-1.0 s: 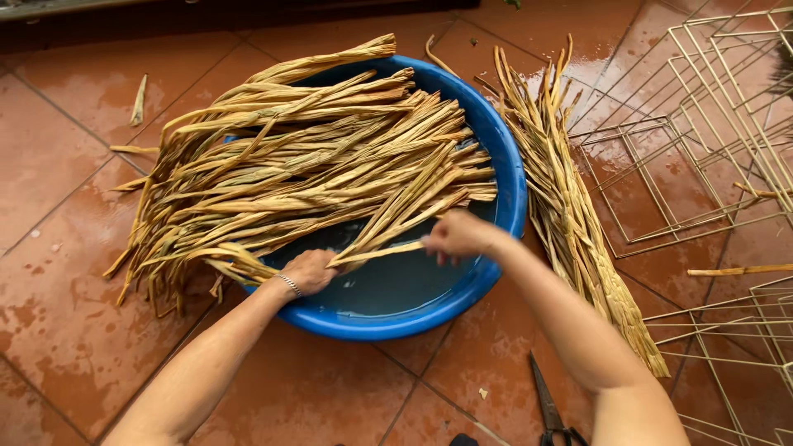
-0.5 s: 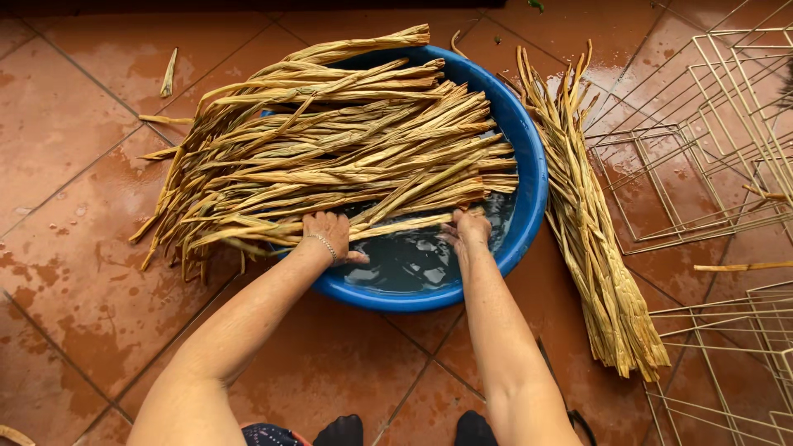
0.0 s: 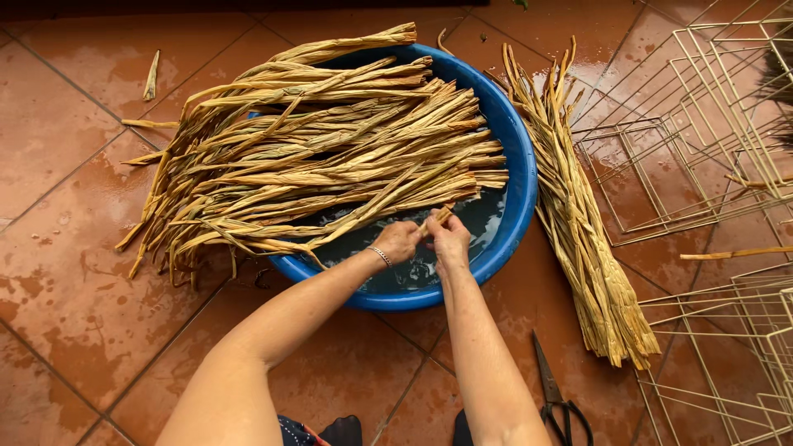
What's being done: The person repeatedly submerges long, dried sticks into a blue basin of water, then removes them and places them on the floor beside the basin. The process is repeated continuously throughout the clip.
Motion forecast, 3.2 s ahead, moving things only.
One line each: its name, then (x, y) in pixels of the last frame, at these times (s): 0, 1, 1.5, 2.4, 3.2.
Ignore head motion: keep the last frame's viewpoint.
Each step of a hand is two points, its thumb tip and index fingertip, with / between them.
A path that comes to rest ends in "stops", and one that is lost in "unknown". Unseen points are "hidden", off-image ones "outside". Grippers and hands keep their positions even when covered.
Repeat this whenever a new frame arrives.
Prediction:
long dried tan stalk: (424, 228) (434, 230) (460, 243) (398, 288) (384, 304)
long dried tan stalk: hidden hidden hidden (405, 204) (410, 227)
left hand: (422, 234)/(420, 239) (434, 243)/(427, 244) (400, 271)/(383, 275) (383, 198)/(378, 189) (393, 253)/(395, 232)
right hand: (429, 215)/(429, 213) (446, 210)/(442, 214) (592, 174)/(583, 170) (433, 219)/(428, 217) (441, 197)/(443, 195)

